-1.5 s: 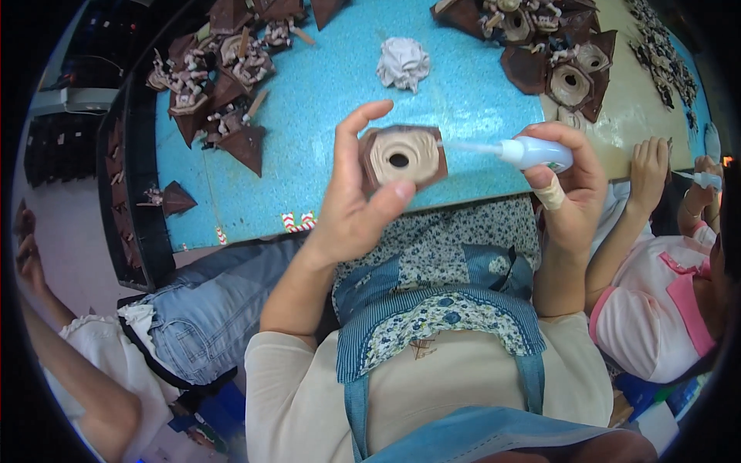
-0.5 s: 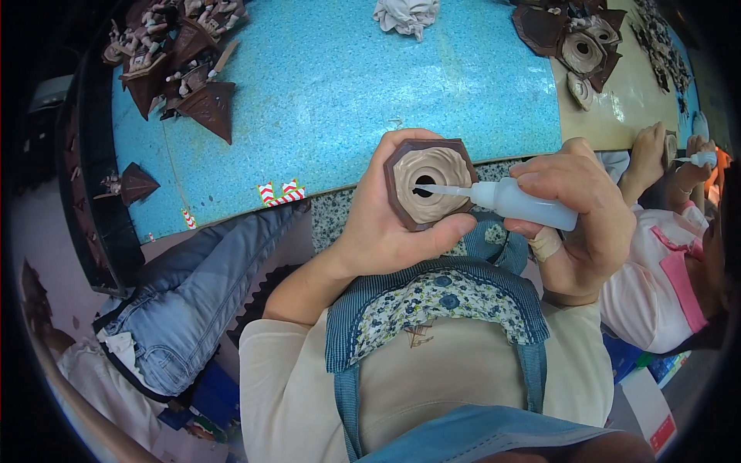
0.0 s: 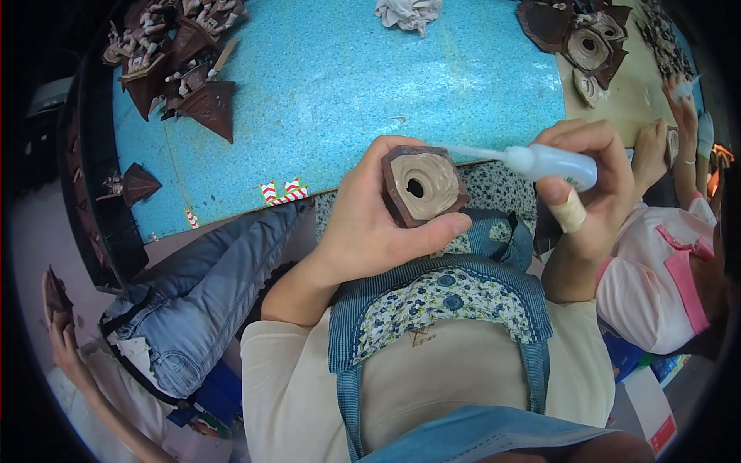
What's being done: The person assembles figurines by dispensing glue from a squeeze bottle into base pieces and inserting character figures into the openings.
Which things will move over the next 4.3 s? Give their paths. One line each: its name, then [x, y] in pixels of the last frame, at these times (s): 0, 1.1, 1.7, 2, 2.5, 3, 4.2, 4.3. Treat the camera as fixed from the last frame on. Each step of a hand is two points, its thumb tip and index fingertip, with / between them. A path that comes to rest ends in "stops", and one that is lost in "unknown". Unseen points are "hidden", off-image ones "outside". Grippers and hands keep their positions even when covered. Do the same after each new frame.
translucent glue squeeze bottle: [550, 166] [523, 115] [428, 62] stops
brown pyramid base with beige socket: [423, 186] [372, 147] [326, 144] [325, 148] [375, 133] [390, 153] [408, 171] [406, 166]
small character figure: hidden hidden hidden hidden [588, 19] [493, 138] [491, 165] [499, 163]
left hand: [462, 228]/[427, 152] [418, 199]/[363, 110] [387, 134]/[284, 127] [400, 141]/[287, 125] [442, 140]/[327, 112] [456, 196]/[390, 97] [464, 211]/[422, 125] [463, 216]/[420, 123]
right hand: [535, 185]/[555, 148] [518, 138]/[519, 80] [448, 89]/[451, 46] [585, 93]/[607, 78] [595, 34]/[612, 18] [521, 166]/[505, 110] [502, 188]/[500, 143] [509, 186]/[509, 140]

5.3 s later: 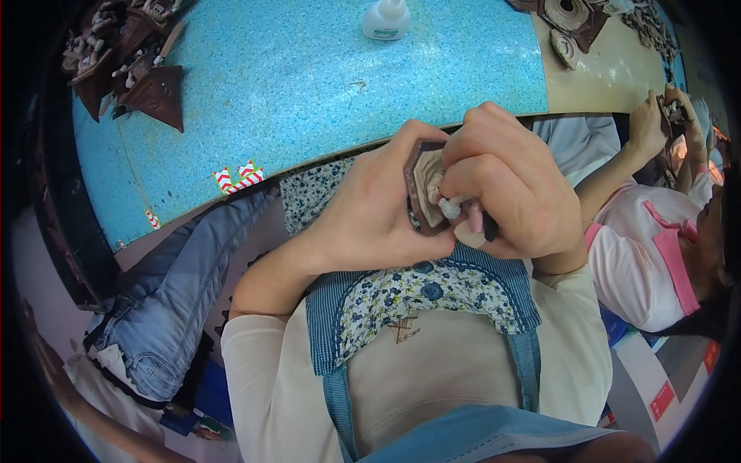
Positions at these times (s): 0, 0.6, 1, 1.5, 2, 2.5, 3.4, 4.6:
translucent glue squeeze bottle: [387, 19] [387, 19] [387, 19] [494, 50] [585, 85] [524, 176] [513, 182] [510, 140]
brown pyramid base with beige socket: [431, 186] [424, 190] [271, 149] [247, 116] [225, 83] stops
small character figure: [461, 208] [439, 174] [292, 107] [261, 74] [230, 43] stops
brown pyramid base with beige socket: hidden hidden hidden hidden [419, 70] [405, 158] [407, 166] [366, 128]
left hand: [454, 231]/[447, 146] [447, 240]/[463, 160] [328, 208]/[241, 45] outside [389, 38]/[386, 25] [447, 216]/[408, 108] [449, 220]/[415, 117] [391, 157]/[355, 75]
right hand: [447, 210]/[458, 185] [488, 163]/[448, 142] [469, 64]/outside [484, 75]/[500, 37] [584, 99]/[584, 57] [504, 209]/[527, 150] [496, 211]/[518, 161] [495, 164]/[511, 119]

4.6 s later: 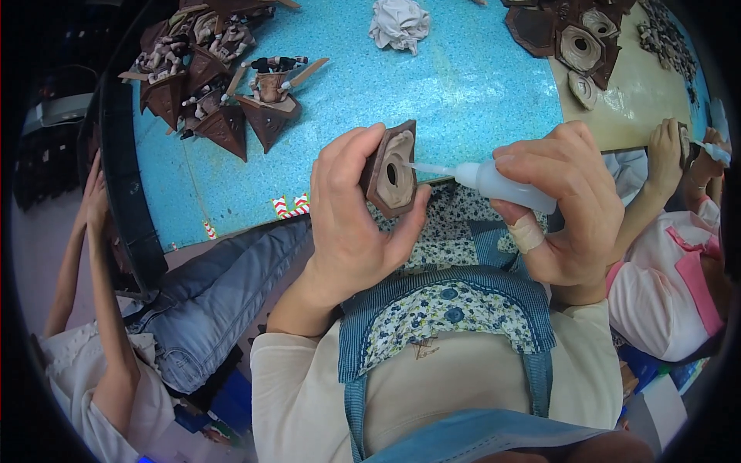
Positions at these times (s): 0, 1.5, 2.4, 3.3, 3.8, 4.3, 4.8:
translucent glue squeeze bottle: [507, 185] [434, 44] stops
brown pyramid base with beige socket: [391, 170] [337, 171] [399, 205] [323, 174] [315, 130] [351, 105] [358, 107]
small character figure: hidden hidden [472, 191] [521, 148] [497, 103] [518, 97] [520, 105]
left hand: [415, 193]/[378, 128] [394, 181]/[339, 123] [461, 221]/[405, 160] [373, 161]/[309, 134] [356, 112]/[305, 104] [387, 100]/[340, 89] [394, 102]/[351, 95]
right hand: [501, 203]/[510, 165] outside [477, 204]/[464, 170] [506, 156]/[511, 130] [482, 107]/[503, 89] [503, 97]/[518, 84] [506, 108]/[522, 91]

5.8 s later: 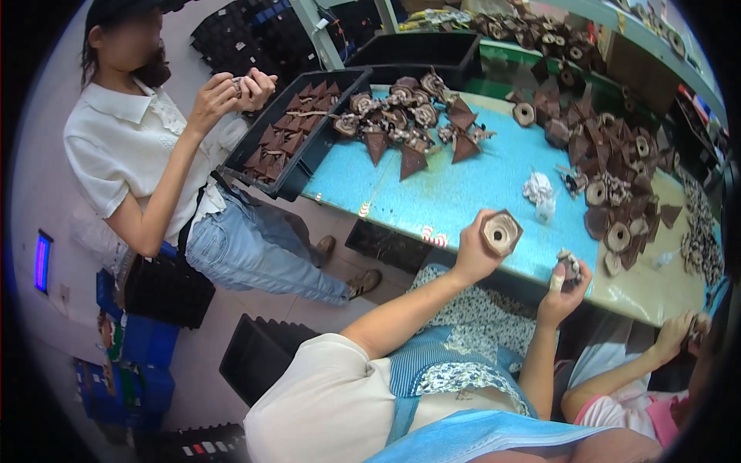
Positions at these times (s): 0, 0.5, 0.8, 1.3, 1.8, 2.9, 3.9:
brown pyramid base with beige socket: [500, 233] [501, 234] [516, 253] [505, 263] [512, 277] [511, 301] [499, 308]
small character figure: [568, 267] [567, 269] [545, 268] [537, 264] [557, 269] [523, 294] [514, 303]
left hand: [514, 244]/[500, 218] [517, 247]/[503, 217] [536, 287]/[528, 242] [522, 292]/[513, 253] [516, 308]/[521, 259] [506, 335]/[529, 298] [480, 321]/[518, 313]
right hand: [559, 266]/[574, 260] [566, 276]/[581, 269] [550, 291]/[560, 276] [528, 292]/[541, 278] [539, 295]/[556, 273] [514, 321]/[525, 299] [519, 307]/[510, 274]

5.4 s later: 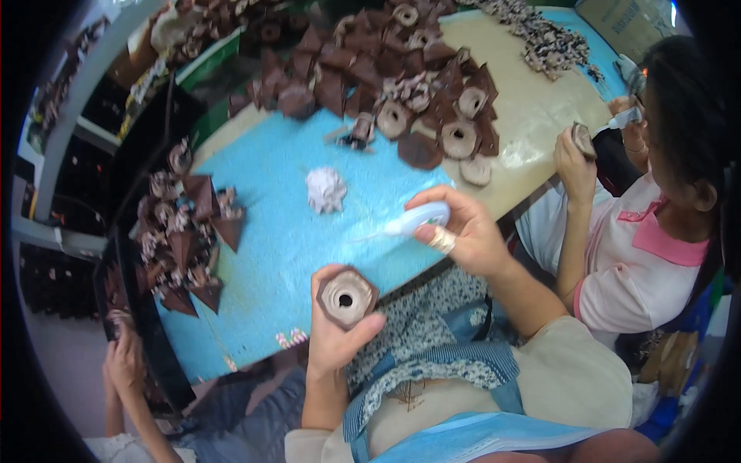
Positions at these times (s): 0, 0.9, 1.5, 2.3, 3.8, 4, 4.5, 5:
translucent glue squeeze bottle: [421, 218] [394, 289] [397, 285] [317, 198] [311, 196] stops
brown pyramid base with beige socket: [346, 297] [362, 296] [371, 295] [286, 288] [319, 284] [344, 281] [346, 292] [360, 295]
small character figure: [359, 131] [359, 131] [359, 131] [359, 131] [386, 236] [399, 265] [403, 270] [406, 279]
right hand: [416, 233]/[409, 208] [405, 312]/[407, 273] [409, 310]/[408, 271] [334, 202]/[308, 182] [396, 263]/[384, 203] [407, 292]/[397, 238] [406, 273]/[398, 260] [409, 294]/[404, 261]

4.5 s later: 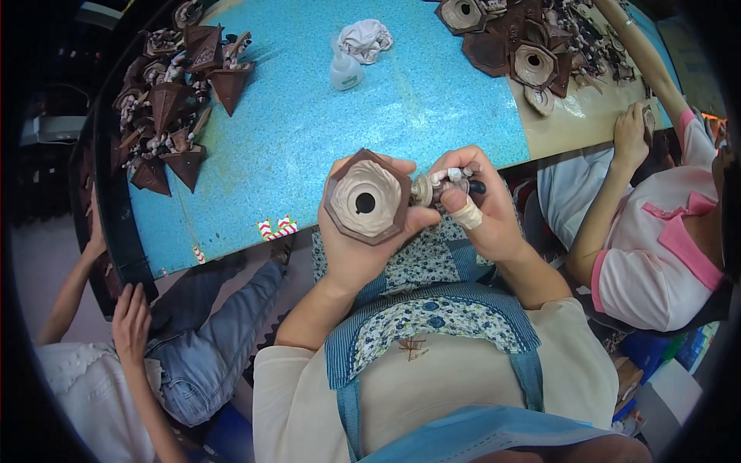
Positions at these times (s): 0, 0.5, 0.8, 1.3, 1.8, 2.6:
brown pyramid base with beige socket: [366, 198] [383, 206] [398, 221] [400, 241] [405, 229] [403, 214]
small character figure: [446, 188] [456, 200] [420, 228] [410, 258] [412, 213] [414, 200]
left hand: [435, 218]/[394, 173] [426, 246]/[390, 171] [427, 256]/[406, 188] [424, 275]/[414, 205] [421, 281]/[436, 203] [448, 245]/[419, 178]
right hand: [448, 192]/[437, 174] [450, 219]/[456, 176] [432, 242]/[423, 221] [413, 271]/[406, 246] [427, 219]/[393, 188] [414, 190]/[411, 182]

